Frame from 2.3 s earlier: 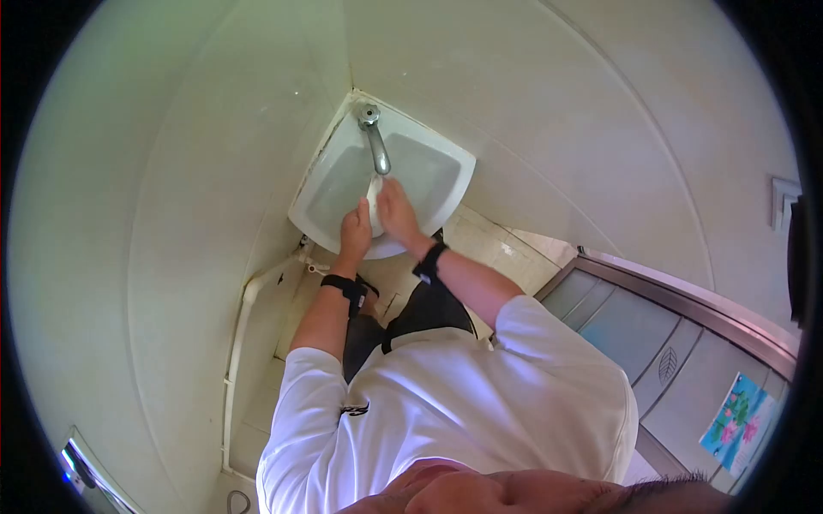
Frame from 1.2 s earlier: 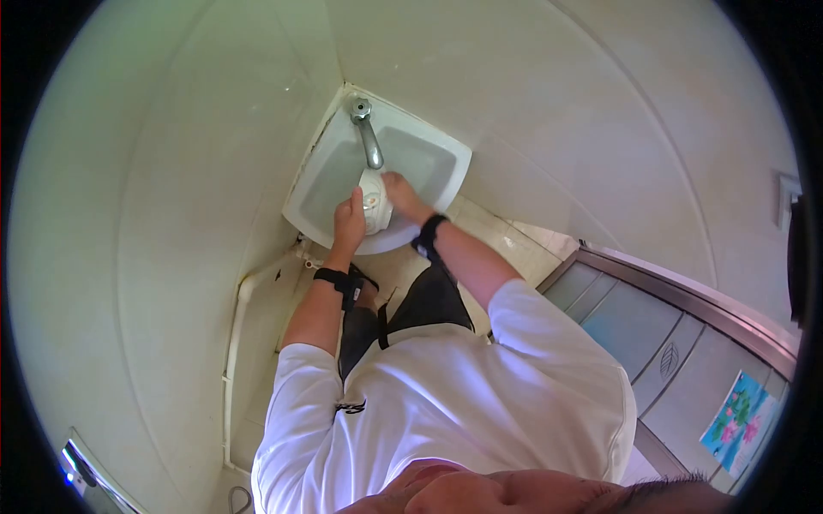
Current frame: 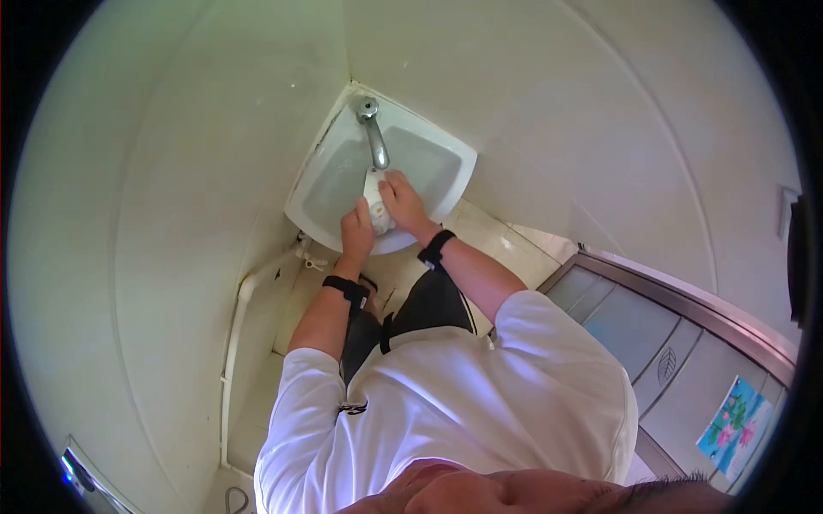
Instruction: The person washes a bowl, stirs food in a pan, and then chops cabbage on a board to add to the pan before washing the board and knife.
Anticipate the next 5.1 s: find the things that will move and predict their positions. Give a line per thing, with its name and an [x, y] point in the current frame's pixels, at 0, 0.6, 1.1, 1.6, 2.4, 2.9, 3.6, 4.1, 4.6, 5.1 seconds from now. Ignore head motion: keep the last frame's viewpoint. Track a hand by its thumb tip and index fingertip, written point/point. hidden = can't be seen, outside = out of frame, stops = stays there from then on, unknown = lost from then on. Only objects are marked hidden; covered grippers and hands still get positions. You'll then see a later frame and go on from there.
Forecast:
white ceramic bowl: [378, 203] [379, 198] [378, 204] [376, 207] [377, 203] [381, 201] [373, 198] [375, 202] [358, 200] [362, 201]
left hand: [360, 196]/[372, 207] [374, 201]/[371, 205] [361, 196]/[369, 210] [358, 194]/[363, 203] [363, 195]/[371, 203] [364, 202]/[370, 212] [362, 198]/[369, 214] [355, 192]/[365, 210] [328, 186]/[350, 190] [332, 187]/[349, 192]

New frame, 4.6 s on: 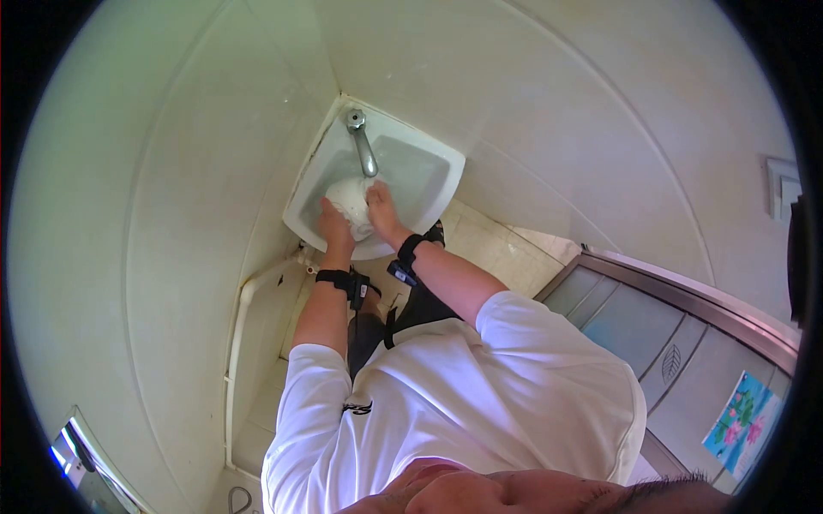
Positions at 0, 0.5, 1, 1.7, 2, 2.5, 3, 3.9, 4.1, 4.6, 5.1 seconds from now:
white ceramic bowl: [352, 207] [357, 208] [361, 208] [369, 205] [370, 204] [372, 208] [373, 202] [355, 208] [369, 198] [373, 190] [370, 189]
left hand: [323, 195]/[344, 198] [327, 196]/[344, 200] [327, 202]/[343, 201] [339, 190]/[353, 196] [337, 188]/[350, 193] [343, 188]/[355, 194] [359, 185]/[369, 200] [323, 207]/[338, 203] [370, 197]/[370, 201] [379, 212]/[366, 208] [361, 207]/[357, 194]
right hand: [371, 188]/[370, 181] [370, 183]/[369, 180] [367, 186]/[360, 184] [371, 183]/[369, 188] [392, 194]/[384, 197] [378, 170]/[378, 178] [379, 216]/[380, 192] [384, 207]/[381, 205] [396, 179]/[393, 181] [398, 184]/[403, 186] [397, 191]/[404, 194]

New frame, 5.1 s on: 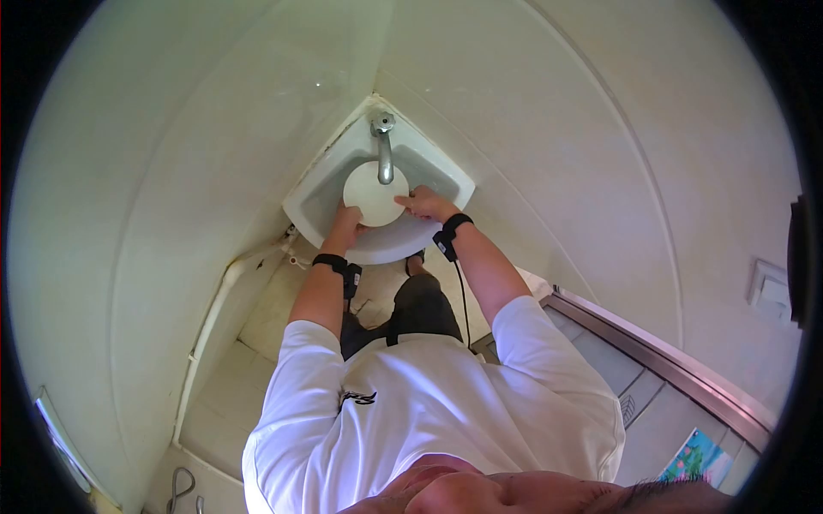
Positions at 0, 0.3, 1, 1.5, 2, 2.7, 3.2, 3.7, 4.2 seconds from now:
white ceramic bowl: [375, 194] [376, 199] [388, 198] [381, 202] [377, 204] [371, 198] [372, 201] [371, 205] [366, 214]
left hand: [363, 210]/[360, 196] [365, 217]/[352, 195] [372, 206]/[363, 192] [365, 211]/[360, 199] [360, 212]/[357, 199] [358, 211]/[343, 198] [357, 211]/[348, 191] [354, 216]/[347, 199] [345, 218]/[338, 201]
right hand: [402, 203]/[407, 207] [396, 208]/[388, 189] [390, 235]/[392, 226] [399, 234]/[396, 229] [404, 228]/[397, 223] [379, 236]/[377, 231] [392, 229]/[387, 227] [400, 226]/[393, 221] [403, 225]/[388, 219]

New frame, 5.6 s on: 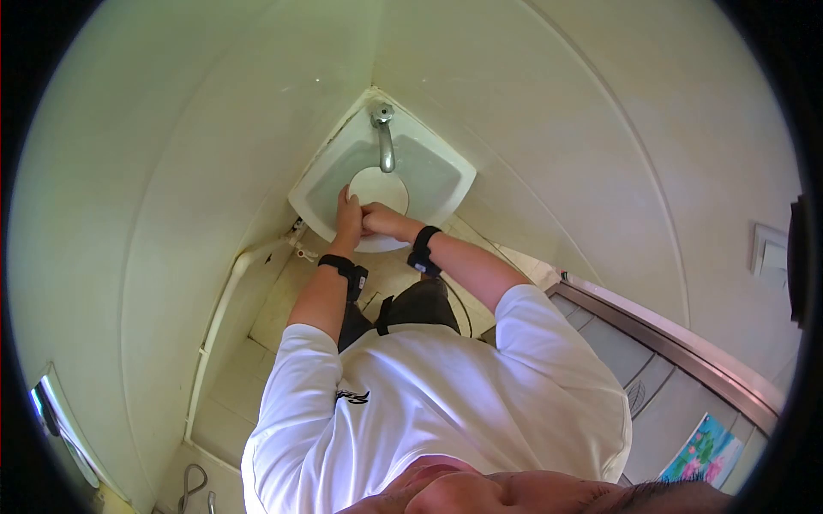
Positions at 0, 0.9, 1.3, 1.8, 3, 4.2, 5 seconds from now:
white ceramic bowl: [378, 193] [383, 205] [360, 192] [359, 208] [385, 187] [390, 193] [381, 194]
left hand: [354, 197]/[349, 185] [379, 213]/[371, 209] [352, 188]/[356, 193] [334, 191]/[344, 203] [369, 201]/[364, 186] [380, 201]/[373, 187] [369, 204]/[358, 190]
right hand: [361, 235]/[360, 235] [413, 181]/[414, 175] [363, 200]/[360, 186] [367, 186]/[350, 185] [413, 187]/[415, 189] [389, 171]/[394, 178] [390, 171]/[389, 181]

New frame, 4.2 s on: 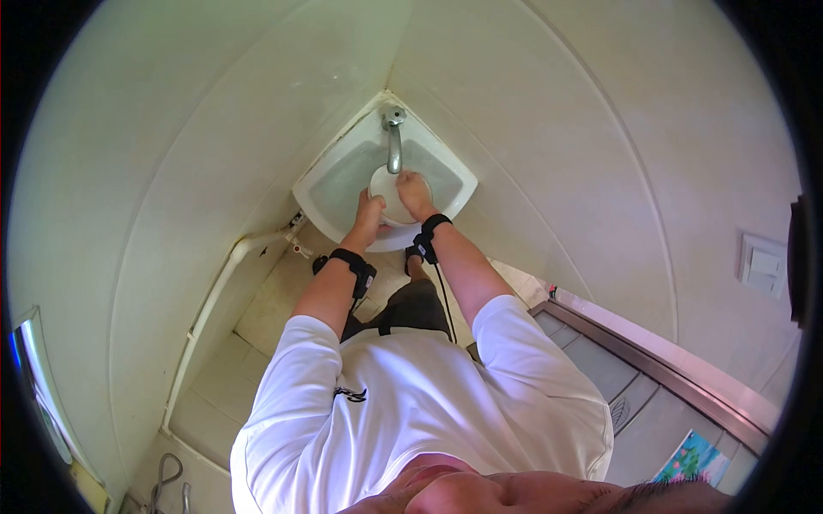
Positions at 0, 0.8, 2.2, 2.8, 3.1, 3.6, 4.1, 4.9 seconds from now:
white ceramic bowl: [393, 195] [384, 195] [359, 207] [559, 314] [582, 363] [611, 331] [633, 278] [613, 166]
small white wiping cloth: hidden hidden [486, 238] [515, 369] [542, 356] [577, 338] [602, 324] [639, 242]
left hand: [384, 202]/[377, 188] [372, 204]/[362, 190] [336, 236]/[312, 198] [541, 314]/[558, 281] [582, 357]/[592, 336] [610, 333]/[609, 309] [633, 281]/[623, 262] [613, 179]/[602, 171]
right hand: [394, 174]/[398, 181] [396, 173]/[394, 183] [471, 235]/[474, 233] [512, 367]/[515, 361] [517, 371]/[516, 367] [559, 353]/[558, 350] [605, 322]/[603, 324] [637, 241]/[636, 239]

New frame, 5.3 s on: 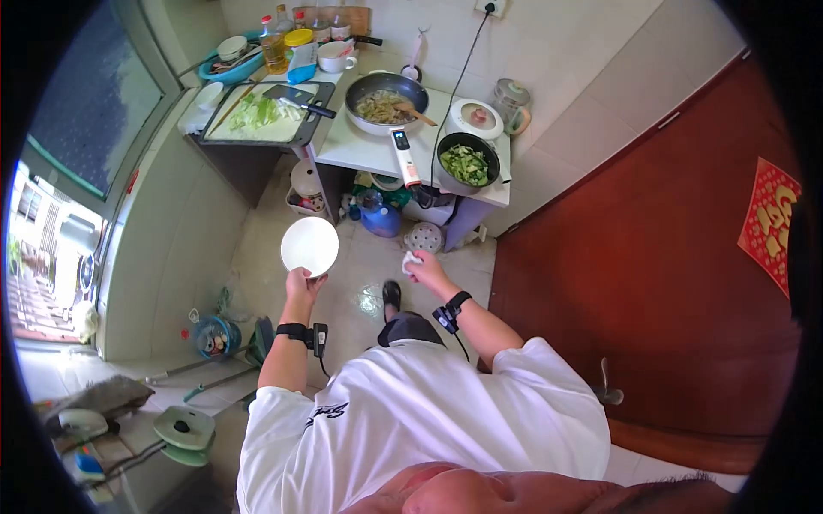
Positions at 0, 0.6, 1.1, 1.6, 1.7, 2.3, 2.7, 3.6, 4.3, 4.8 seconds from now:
white ceramic bowl: [310, 247] [342, 173] [346, 162] [341, 159] stops
small white wiping cloth: [410, 262] [505, 199] hidden hidden hidden hidden hidden hidden hidden hidden
wooden spatula: [414, 113] [414, 113] [414, 113] [413, 107] [408, 116] [394, 101] [397, 100] [391, 90] [380, 92] [374, 103]
left hand: [306, 273]/[307, 264] [335, 186]/[335, 186] [338, 177]/[336, 174] [330, 174]/[329, 170] [329, 172]/[329, 166] stops
right hand: [406, 266]/[406, 263] [501, 196]/[506, 196] [476, 135]/[481, 131] [424, 106]/[427, 106] [420, 110]/[423, 111] [401, 99]/[402, 100] [404, 96]/[407, 97] [399, 90]/[400, 90] [385, 95]/[388, 98] [382, 102]/[384, 103]

